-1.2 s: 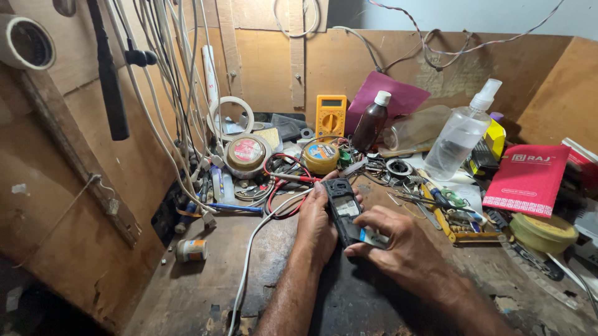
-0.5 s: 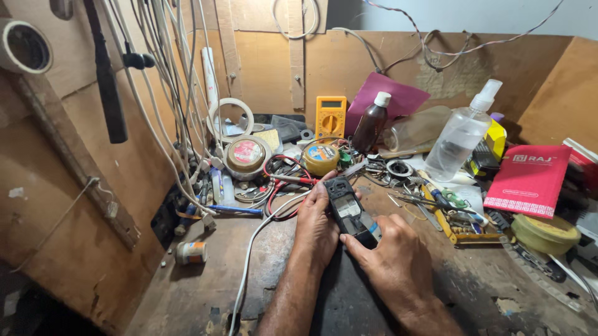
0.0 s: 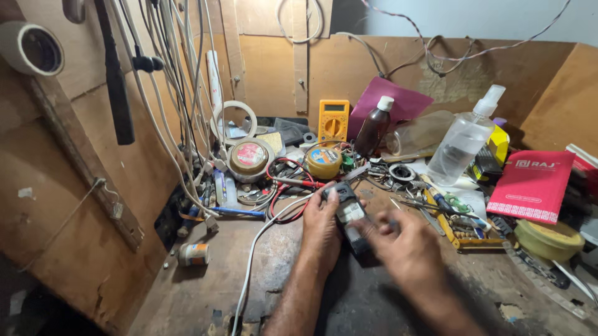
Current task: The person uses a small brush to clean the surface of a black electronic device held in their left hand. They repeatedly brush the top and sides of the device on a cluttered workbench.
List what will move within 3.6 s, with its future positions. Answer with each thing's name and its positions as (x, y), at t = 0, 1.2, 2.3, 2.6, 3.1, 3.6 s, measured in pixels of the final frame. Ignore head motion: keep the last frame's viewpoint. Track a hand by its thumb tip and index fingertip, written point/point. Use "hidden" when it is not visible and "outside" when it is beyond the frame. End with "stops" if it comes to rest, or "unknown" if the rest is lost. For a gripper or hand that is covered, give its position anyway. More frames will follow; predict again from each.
black mobile phone: (353, 218) (355, 217) (353, 219) (352, 218) (352, 221) (355, 237)
black phone housing frame: (347, 202) (347, 202) (347, 203) (345, 205) (359, 201) (367, 205)
left hand: (333, 189)/(337, 181) (345, 198)/(338, 182) (322, 182)/(340, 184) (317, 184)/(336, 183) (334, 184)/(327, 178) (325, 215)/(325, 192)
right hand: (355, 223)/(380, 220) (363, 196)/(364, 184) (354, 227)/(374, 218) (349, 240)/(375, 226) (360, 230)/(387, 228) (368, 218)/(399, 208)

